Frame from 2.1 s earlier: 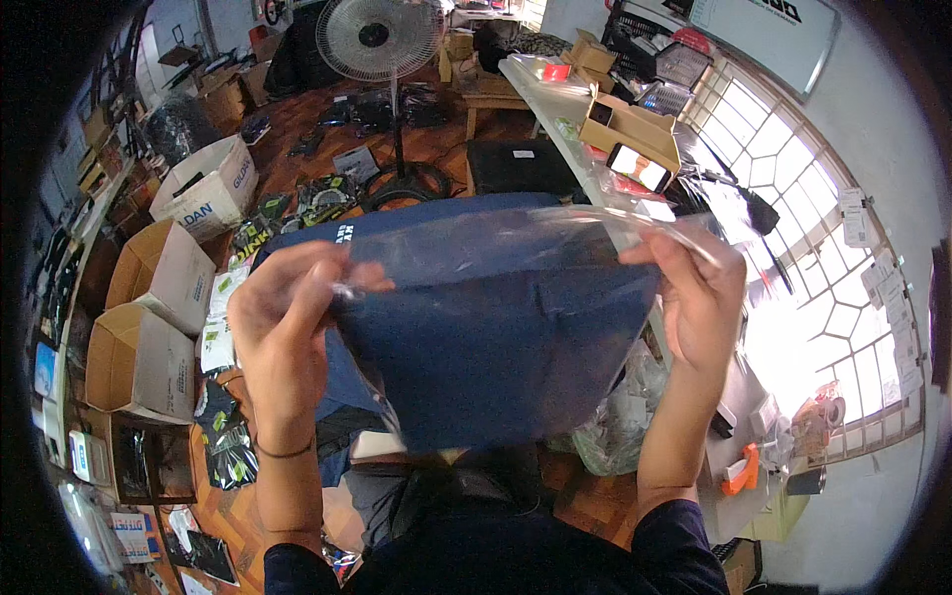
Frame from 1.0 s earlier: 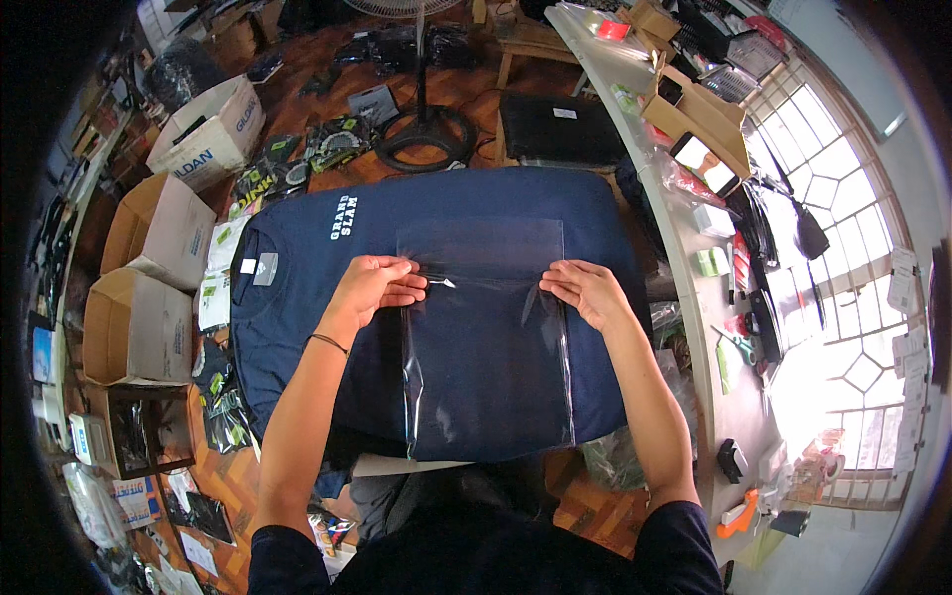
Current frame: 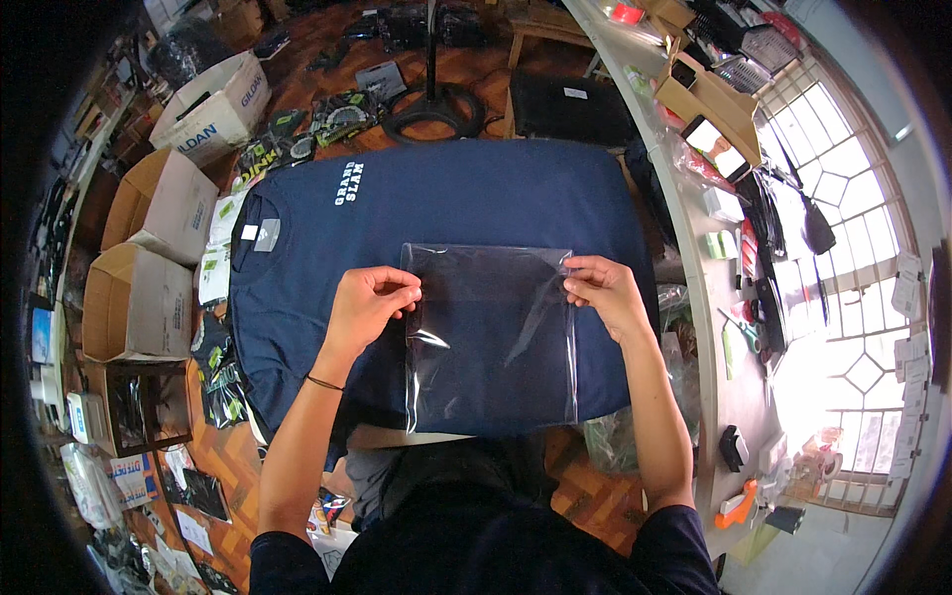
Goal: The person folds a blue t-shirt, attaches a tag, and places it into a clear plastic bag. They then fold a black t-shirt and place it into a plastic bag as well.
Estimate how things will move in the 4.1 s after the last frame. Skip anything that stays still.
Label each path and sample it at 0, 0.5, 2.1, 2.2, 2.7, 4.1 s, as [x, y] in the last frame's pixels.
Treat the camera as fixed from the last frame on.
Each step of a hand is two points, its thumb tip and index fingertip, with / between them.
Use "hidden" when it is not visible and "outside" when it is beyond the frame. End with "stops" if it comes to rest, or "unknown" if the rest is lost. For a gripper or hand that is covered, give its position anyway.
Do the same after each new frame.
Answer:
folded navy t-shirt in clear plastic bag: [489, 342] [490, 349] [486, 339] [488, 340] [494, 346] [486, 281]
left hand: [413, 289]/[416, 285] [413, 307]/[405, 303] [487, 304]/[483, 257] [486, 304]/[483, 258] [447, 272]/[453, 246] [488, 267]/[488, 226]
right hand: [567, 283]/[563, 265] [563, 299]/[567, 276] [505, 303]/[508, 259] [505, 303]/[508, 258] [541, 279]/[535, 253] [501, 259]/[500, 219]

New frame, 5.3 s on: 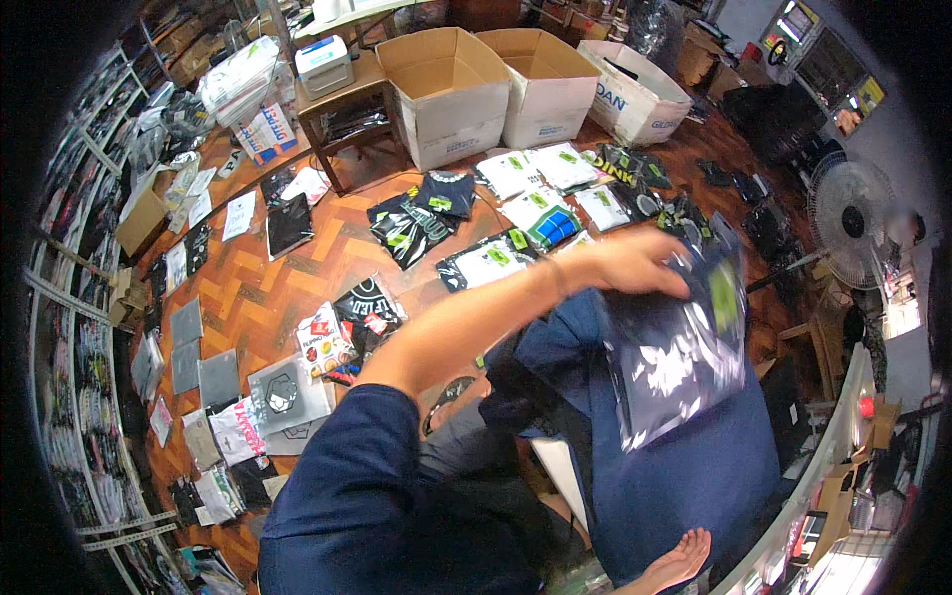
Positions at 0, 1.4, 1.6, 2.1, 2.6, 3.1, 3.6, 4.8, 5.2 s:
navy GRAND SLAM t-shirt: [677, 454] [679, 430] [691, 440] [713, 453] [659, 414] [663, 431] [644, 427] [674, 429] [668, 428]
gray neck label: [667, 277] [667, 277] [667, 277] [667, 277] [667, 277] [612, 296] [631, 438] hidden hidden
left hand: [679, 298]/[682, 276] [618, 391]/[626, 384] [628, 406]/[648, 387] [593, 294]/[621, 298] [505, 389]/[518, 381] [595, 278]/[587, 277] [579, 248]/[574, 244] [604, 317]/[606, 309] [618, 304]/[611, 309]
right hand: [702, 546]/[706, 531] [596, 511]/[637, 497] [624, 467]/[654, 450] [681, 588]/[715, 568] [630, 560]/[650, 539] [608, 305]/[618, 295] [632, 450]/[638, 449] [621, 306]/[637, 305] [624, 322]/[624, 319]

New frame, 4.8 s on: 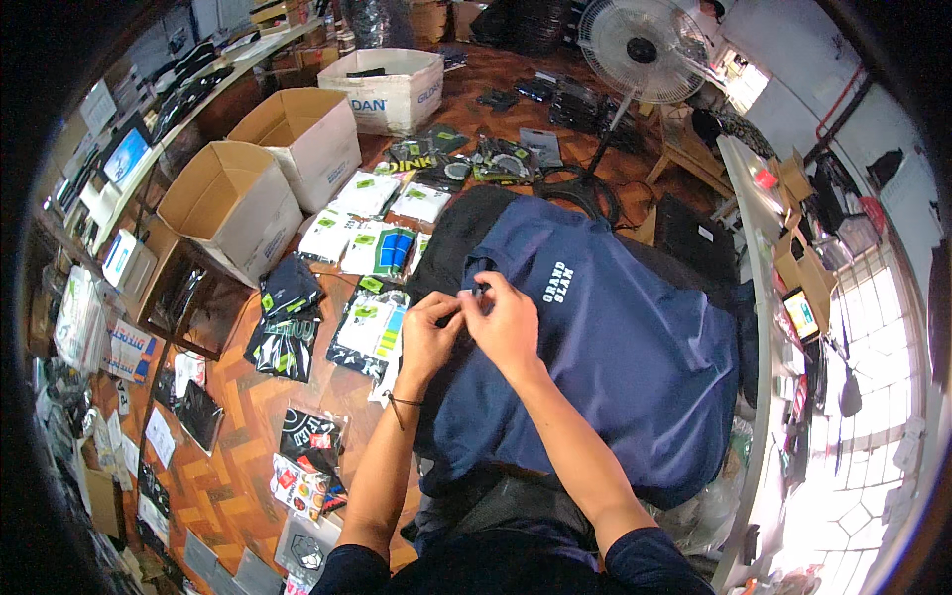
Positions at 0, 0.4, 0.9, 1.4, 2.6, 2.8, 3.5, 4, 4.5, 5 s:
navy GRAND SLAM t-shirt: [595, 350] [590, 352] [593, 351] [591, 350] [595, 366] [594, 370] [589, 348] stops
left hand: [463, 311]/[461, 303] [465, 293]/[465, 299] [472, 278]/[473, 291] [473, 275]/[467, 296] [427, 284]/[424, 269] [438, 289]/[433, 273] [476, 308]/[467, 292] [474, 308]/[468, 297] [480, 284]/[472, 301] [471, 282]/[461, 299]
right hand: [468, 293]/[482, 280] [483, 301]/[482, 297] [480, 295]/[480, 298] [477, 296]/[483, 298] [661, 510]/[664, 512] [669, 519]/[670, 515] [481, 294]/[487, 293] [482, 295]/[482, 298] [487, 299]/[490, 296] [476, 296]/[478, 297]

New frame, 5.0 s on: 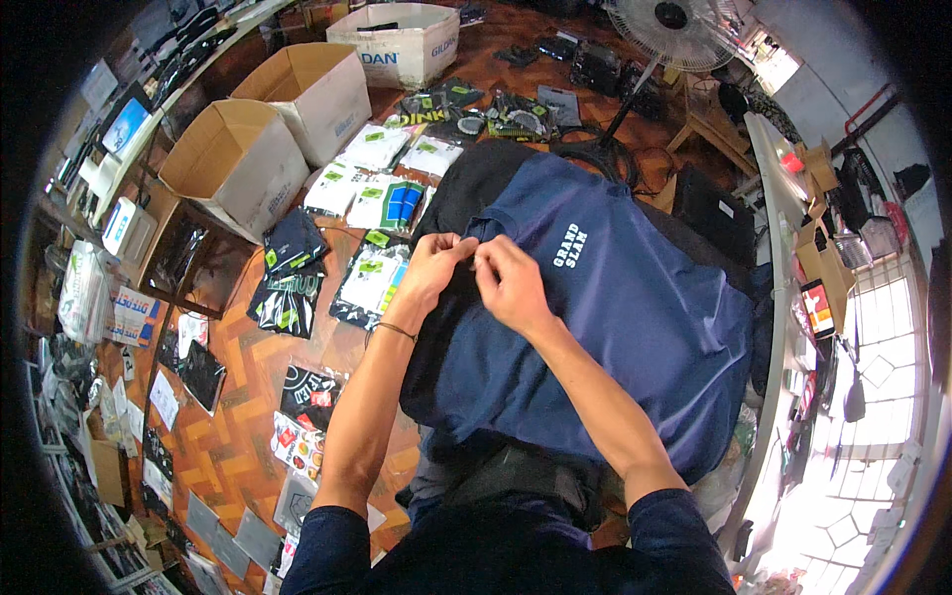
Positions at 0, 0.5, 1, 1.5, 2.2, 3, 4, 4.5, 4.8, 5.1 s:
navy GRAND SLAM t-shirt: [598, 320] [600, 322] [606, 325] [609, 318] [599, 315] [598, 336] [599, 337] [589, 325] [580, 332] [573, 328]
left hand: [477, 239]/[466, 257] [470, 231]/[472, 247] [468, 267]/[471, 243] [470, 262]/[470, 251] [472, 227]/[475, 237] [467, 257]/[460, 247] [450, 242]/[443, 253] [486, 242]/[465, 260] [489, 240]/[475, 254] [484, 249]/[478, 236]
right hand: [482, 255]/[484, 256] [465, 307]/[468, 305] [477, 261]/[483, 271] [484, 260]/[488, 261] [399, 417]/[402, 406] [675, 501]/[675, 501] [653, 493]/[658, 499] [569, 403]/[581, 386] [536, 390]/[533, 356] [389, 107]/[353, 108]

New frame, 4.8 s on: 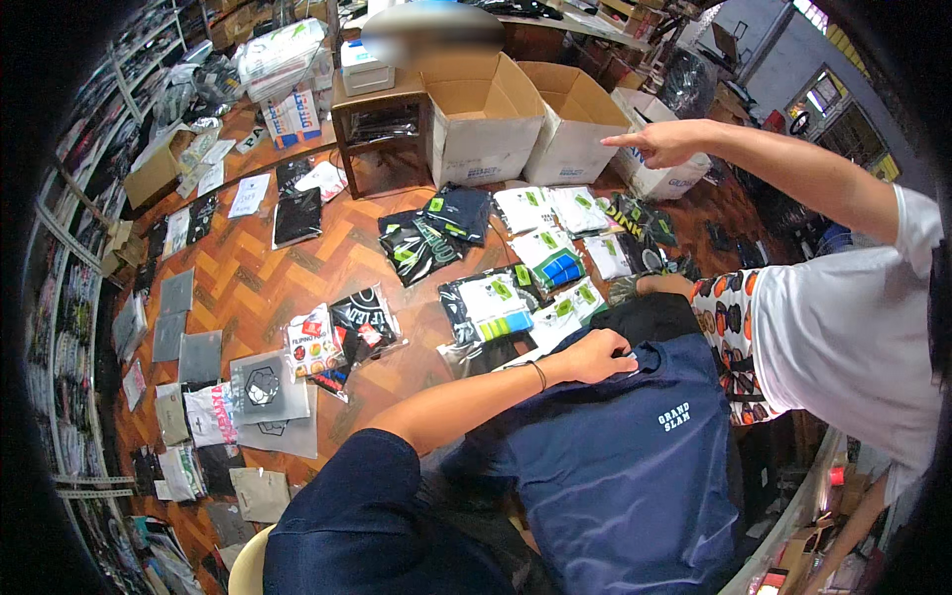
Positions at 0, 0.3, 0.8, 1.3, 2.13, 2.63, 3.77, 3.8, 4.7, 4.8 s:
navy GRAND SLAM t-shirt: [632, 476] [630, 475] [620, 479] [613, 473] [613, 474] [613, 476] [614, 476] [614, 477] [615, 468] [615, 468]
tiny gray size label: hidden hidden hidden [613, 350] hidden hidden hidden hidden [695, 381] [701, 401]
left hand: [636, 365]/[615, 364] [626, 367]/[631, 355] [612, 365]/[631, 364] [605, 360]/[617, 332] [604, 372]/[622, 343] [607, 370]/[623, 340] [607, 370]/[617, 343] [607, 370]/[616, 344] [655, 403]/[672, 387] [669, 430]/[688, 410]
right hand: [581, 490]/[601, 466] [666, 219]/[642, 192] outside [614, 467]/[617, 462] [617, 372]/[620, 370] [618, 370]/[622, 371] [620, 367]/[622, 365] [621, 367]/[623, 365] [698, 389]/[704, 392] [702, 408]/[709, 409]

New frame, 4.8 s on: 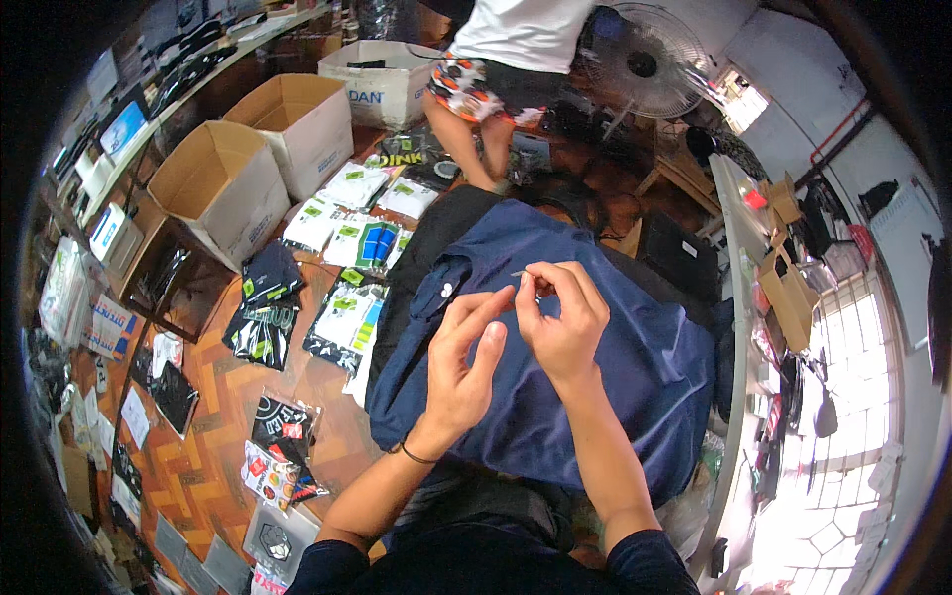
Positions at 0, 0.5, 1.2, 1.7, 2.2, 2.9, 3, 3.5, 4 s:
tiny gray size label: [518, 274] [603, 329] [675, 442] hidden hidden hidden hidden hidden hidden
left hand: [503, 328]/[509, 293] [566, 362]/[592, 332] [670, 432]/[666, 436] [732, 480]/[731, 476] [723, 505]/[738, 480] stops
right hand: [526, 277]/[532, 274] [606, 357]/[610, 345] [677, 448]/[677, 446] [754, 489]/[751, 486] [743, 488]/[741, 488] [737, 486]/[742, 488] stops

